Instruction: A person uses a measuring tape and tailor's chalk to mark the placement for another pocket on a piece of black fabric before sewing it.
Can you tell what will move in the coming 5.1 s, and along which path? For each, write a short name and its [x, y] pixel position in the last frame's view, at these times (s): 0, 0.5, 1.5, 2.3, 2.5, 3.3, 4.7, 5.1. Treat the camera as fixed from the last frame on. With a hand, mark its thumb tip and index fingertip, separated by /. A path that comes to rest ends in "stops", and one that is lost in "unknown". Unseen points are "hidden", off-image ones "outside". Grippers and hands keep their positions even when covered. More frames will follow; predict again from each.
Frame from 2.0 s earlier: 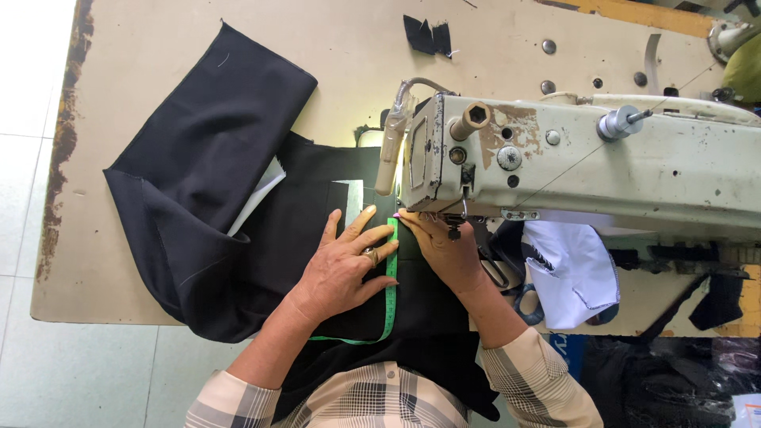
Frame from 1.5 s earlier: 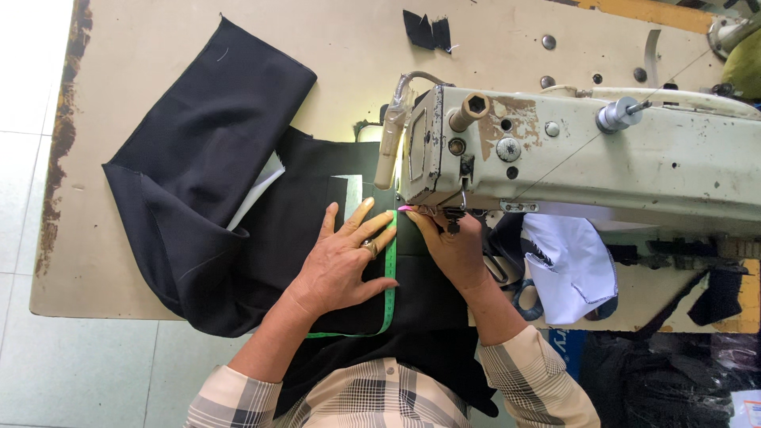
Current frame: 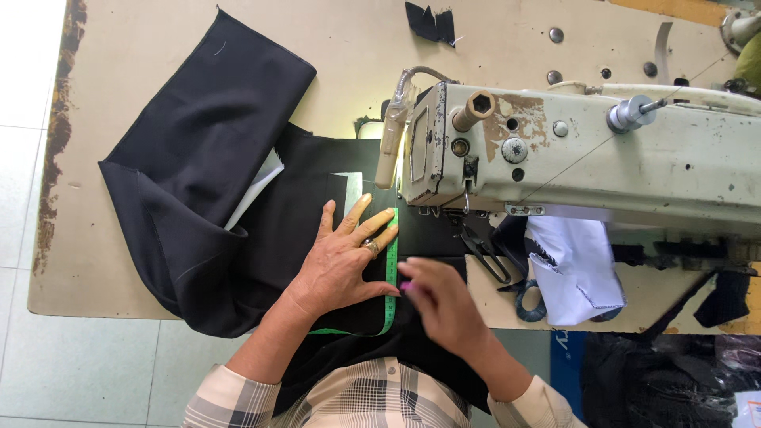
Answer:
green measuring tape: [390, 297] [390, 296] [390, 286] [392, 286] [385, 323] [280, 350] [344, 285] [287, 305]
pink tailor's chalk: [405, 287] [399, 206] [400, 305] [428, 300] [418, 290] [429, 287] [449, 252] [347, 388]
left hand: [400, 299]/[398, 232] [399, 303]/[397, 234] [392, 329]/[397, 230] [391, 328]/[397, 234] [376, 322]/[382, 305] [370, 338]/[376, 338] [345, 235]/[364, 226] [224, 342]/[232, 311]
right hand: [412, 290]/[407, 272] [405, 221]/[400, 216] [409, 316]/[404, 308] [434, 313]/[431, 304] [427, 301]/[424, 294] [445, 298]/[429, 290] [455, 264]/[457, 253] [348, 401]/[340, 401]

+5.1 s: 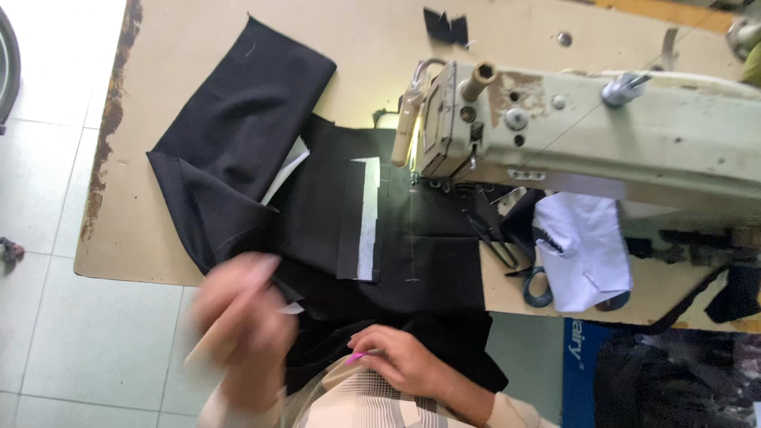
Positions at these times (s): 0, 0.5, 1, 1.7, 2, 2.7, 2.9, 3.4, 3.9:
green measuring tape: [303, 287] [246, 307] stops
pink tailor's chalk: [357, 355] [421, 275] [424, 270] stops
left hand: [251, 296]/[258, 270] [217, 333]/[212, 319] [342, 370]/[340, 350] [338, 347]/[335, 339] [354, 336]/[354, 327] [335, 330]/[336, 325] [326, 330]/[325, 325] stops
right hand: [358, 367]/[350, 367] [425, 285]/[425, 280] [428, 281]/[430, 276] [423, 280]/[426, 275] [423, 282]/[426, 276] [422, 277]/[425, 268] [421, 277]/[424, 266] [422, 278]/[426, 269] [422, 278]/[425, 273]

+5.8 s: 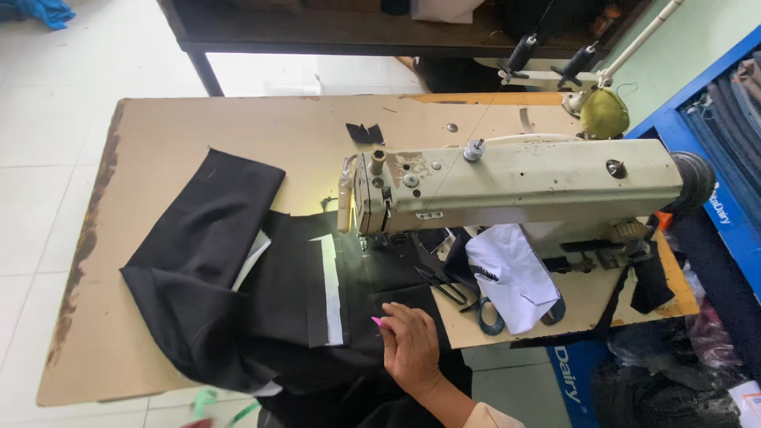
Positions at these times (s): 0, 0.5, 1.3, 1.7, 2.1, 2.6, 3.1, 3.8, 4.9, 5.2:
green measuring tape: hidden [275, 381] [241, 158] [218, 176] [202, 192] [197, 200] stops
pink tailor's chalk: [379, 322] [395, 421] [375, 365] [391, 332] [366, 315] [384, 282] [364, 288] [364, 255] [373, 265] [367, 260]
right hand: [382, 332]/[384, 323] [403, 426]/outside [379, 366]/[379, 367] [390, 333]/[386, 341] [366, 320]/[365, 321] [388, 290]/[386, 287] [363, 293]/[368, 292] [371, 259]/[380, 279] [378, 279]/[383, 277] [370, 269]/[373, 275]

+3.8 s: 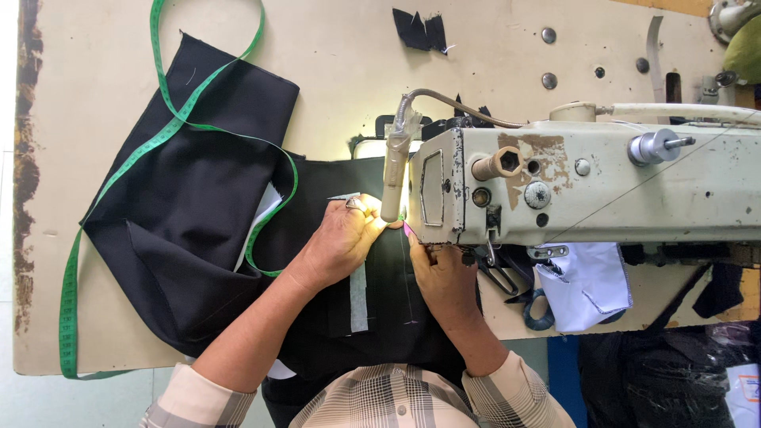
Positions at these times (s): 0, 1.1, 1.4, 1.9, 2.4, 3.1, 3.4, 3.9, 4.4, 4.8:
pink tailor's chalk: [408, 231] [413, 234] [409, 234] [407, 260] [411, 276] [412, 307] [417, 345] [429, 355] [397, 356] [389, 411]
left hand: [384, 226]/[376, 235] [385, 225]/[378, 234] [385, 223]/[377, 234] [384, 223]/[375, 234] [382, 221]/[369, 238] [382, 223]/[373, 235] [381, 223]/[371, 236] [379, 226]/[364, 235] [387, 242]/[372, 252] [377, 241]/[370, 247]
right hand: [417, 240]/[425, 267] [417, 253]/[423, 252] [412, 248]/[414, 254] [413, 278]/[414, 264] [412, 292]/[416, 278] [415, 324]/[416, 309] [418, 362]/[420, 345] [432, 375]/[431, 356] [407, 364]/[407, 357] [391, 420]/[390, 405]

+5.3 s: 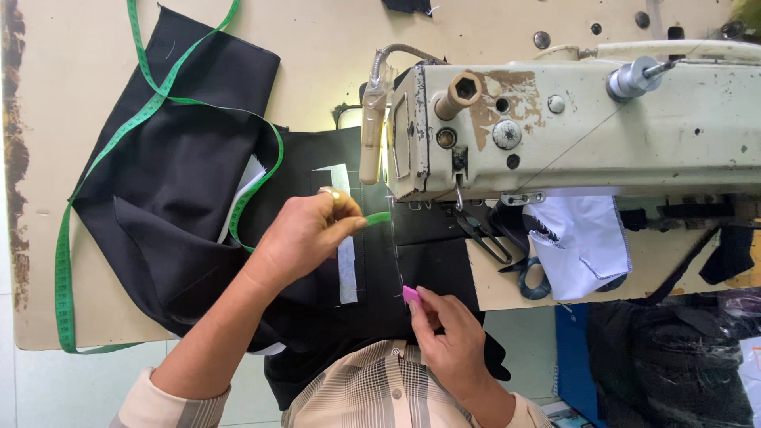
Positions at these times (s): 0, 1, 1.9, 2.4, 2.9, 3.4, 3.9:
pink tailor's chalk: [410, 294] [410, 296] [417, 213] [407, 204] [390, 204] [391, 204] [419, 273]
left hand: [365, 231]/[359, 236] [371, 228]/[366, 233] [366, 197]/[359, 204] [364, 194]/[363, 203] [366, 193]/[361, 200] [369, 198]/[367, 194] [369, 232]/[363, 228]
right hand: [414, 311]/[418, 296] [414, 310]/[415, 294] [415, 227]/[420, 233] [410, 208]/[419, 230] [395, 210]/[399, 203] [392, 211]/[396, 207] [418, 288]/[426, 272]

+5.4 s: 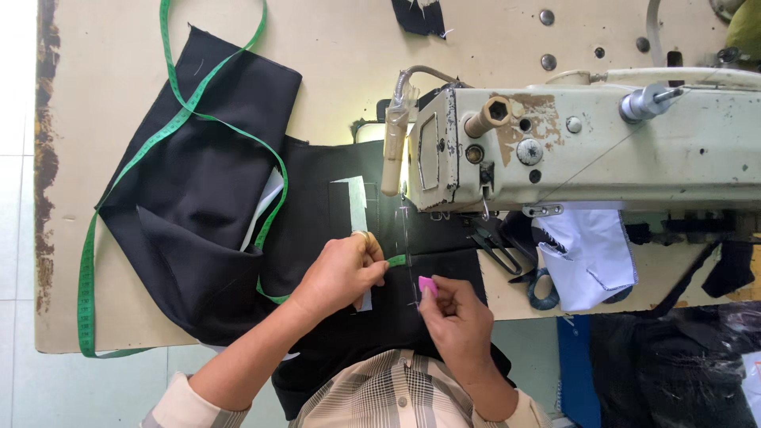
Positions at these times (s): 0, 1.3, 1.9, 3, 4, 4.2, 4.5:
pink tailor's chalk: [427, 284] [441, 305] [410, 306] [412, 207] [410, 226] [414, 229] [404, 218]
left hand: [383, 272]/[379, 279] [391, 295]/[386, 303] [390, 297]/[386, 305] [390, 211]/[387, 204] [393, 210]/[376, 217] [392, 211]/[381, 214] [392, 211]/[382, 212]
right hand: [426, 298]/[434, 285] [439, 320]/[448, 306] [408, 319]/[413, 309] [417, 223]/[422, 213] [413, 238]/[413, 223] [415, 243]/[417, 225] [409, 233]/[411, 216]

